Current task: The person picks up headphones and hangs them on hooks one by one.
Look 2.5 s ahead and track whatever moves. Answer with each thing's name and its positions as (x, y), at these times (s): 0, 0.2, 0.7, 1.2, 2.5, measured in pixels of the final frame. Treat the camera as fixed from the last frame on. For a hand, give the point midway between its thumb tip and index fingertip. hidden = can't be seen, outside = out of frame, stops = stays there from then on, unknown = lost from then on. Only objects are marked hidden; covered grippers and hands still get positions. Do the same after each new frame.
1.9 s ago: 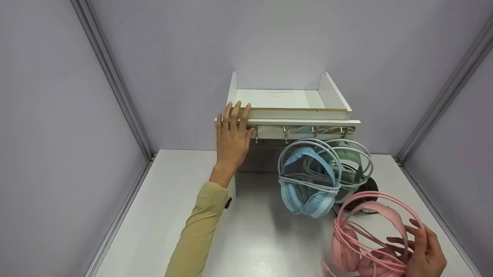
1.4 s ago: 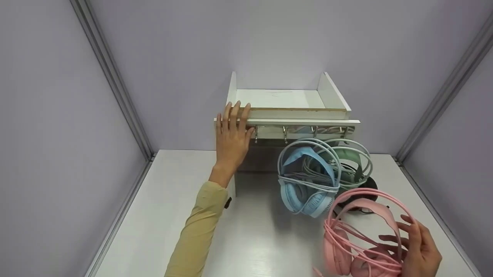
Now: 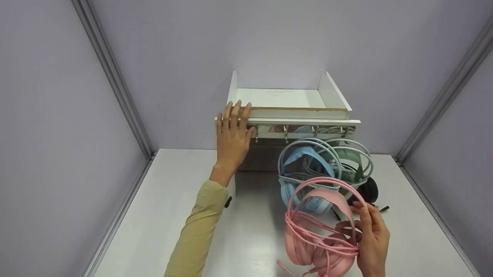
pink headphones: (324, 229) (319, 227) (309, 220) (300, 210) (285, 184)
right hand: (357, 202) (352, 200) (341, 193) (331, 184) (310, 159)

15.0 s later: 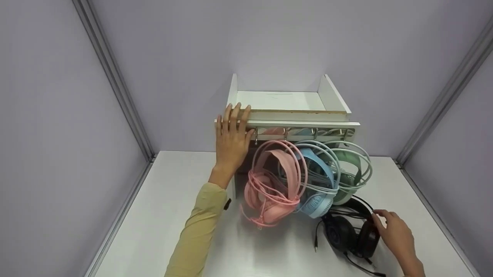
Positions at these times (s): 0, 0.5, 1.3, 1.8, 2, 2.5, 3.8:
black headphones: (350, 226) (351, 226) (358, 230) (366, 228) (373, 224) (385, 221) (389, 224)
right hand: (372, 213) (371, 209) (383, 220) (400, 220) (407, 217) (421, 214) (428, 214)

